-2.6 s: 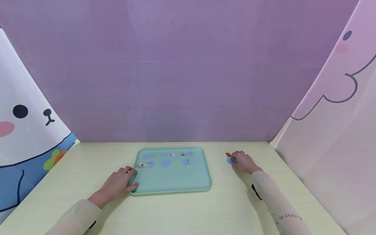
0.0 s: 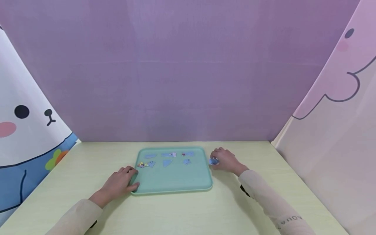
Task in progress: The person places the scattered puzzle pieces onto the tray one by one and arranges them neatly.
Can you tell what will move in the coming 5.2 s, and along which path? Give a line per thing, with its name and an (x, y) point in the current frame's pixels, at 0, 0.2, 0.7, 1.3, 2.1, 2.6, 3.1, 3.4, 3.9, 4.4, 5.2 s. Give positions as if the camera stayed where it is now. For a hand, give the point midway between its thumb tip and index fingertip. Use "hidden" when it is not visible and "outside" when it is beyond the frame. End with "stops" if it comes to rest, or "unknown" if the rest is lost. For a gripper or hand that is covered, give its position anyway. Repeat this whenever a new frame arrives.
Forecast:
blue puzzle piece: (214, 162) (208, 163) (195, 167) (177, 171) (157, 173) (149, 175) (145, 175) stops
right hand: (211, 164) (206, 165) (192, 170) (175, 173) (154, 175) (147, 177) (144, 178) (143, 178) (142, 177) (151, 175) (178, 168)

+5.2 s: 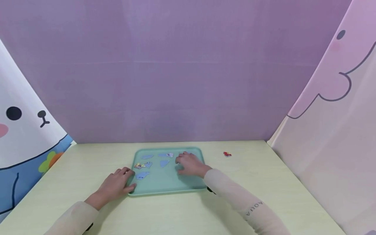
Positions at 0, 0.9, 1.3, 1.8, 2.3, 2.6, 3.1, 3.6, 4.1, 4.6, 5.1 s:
red puzzle piece: (227, 154) hidden hidden (227, 154) (227, 153) (226, 153) (227, 153) (226, 154) (226, 154) (223, 154) (217, 157)
right hand: (175, 168) (212, 160) (222, 157) (225, 154) (225, 154) (225, 154) (225, 155) (225, 156) (225, 156) (221, 156) (215, 158)

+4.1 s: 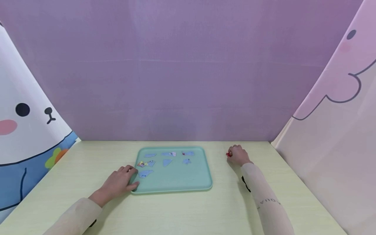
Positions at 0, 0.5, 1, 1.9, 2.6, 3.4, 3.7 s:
red puzzle piece: (229, 154) (226, 155) (220, 157) (202, 165) (182, 171) (167, 173) (167, 172)
right hand: (228, 157) (224, 156) (218, 159) (200, 167) (180, 173) (165, 175) (164, 175)

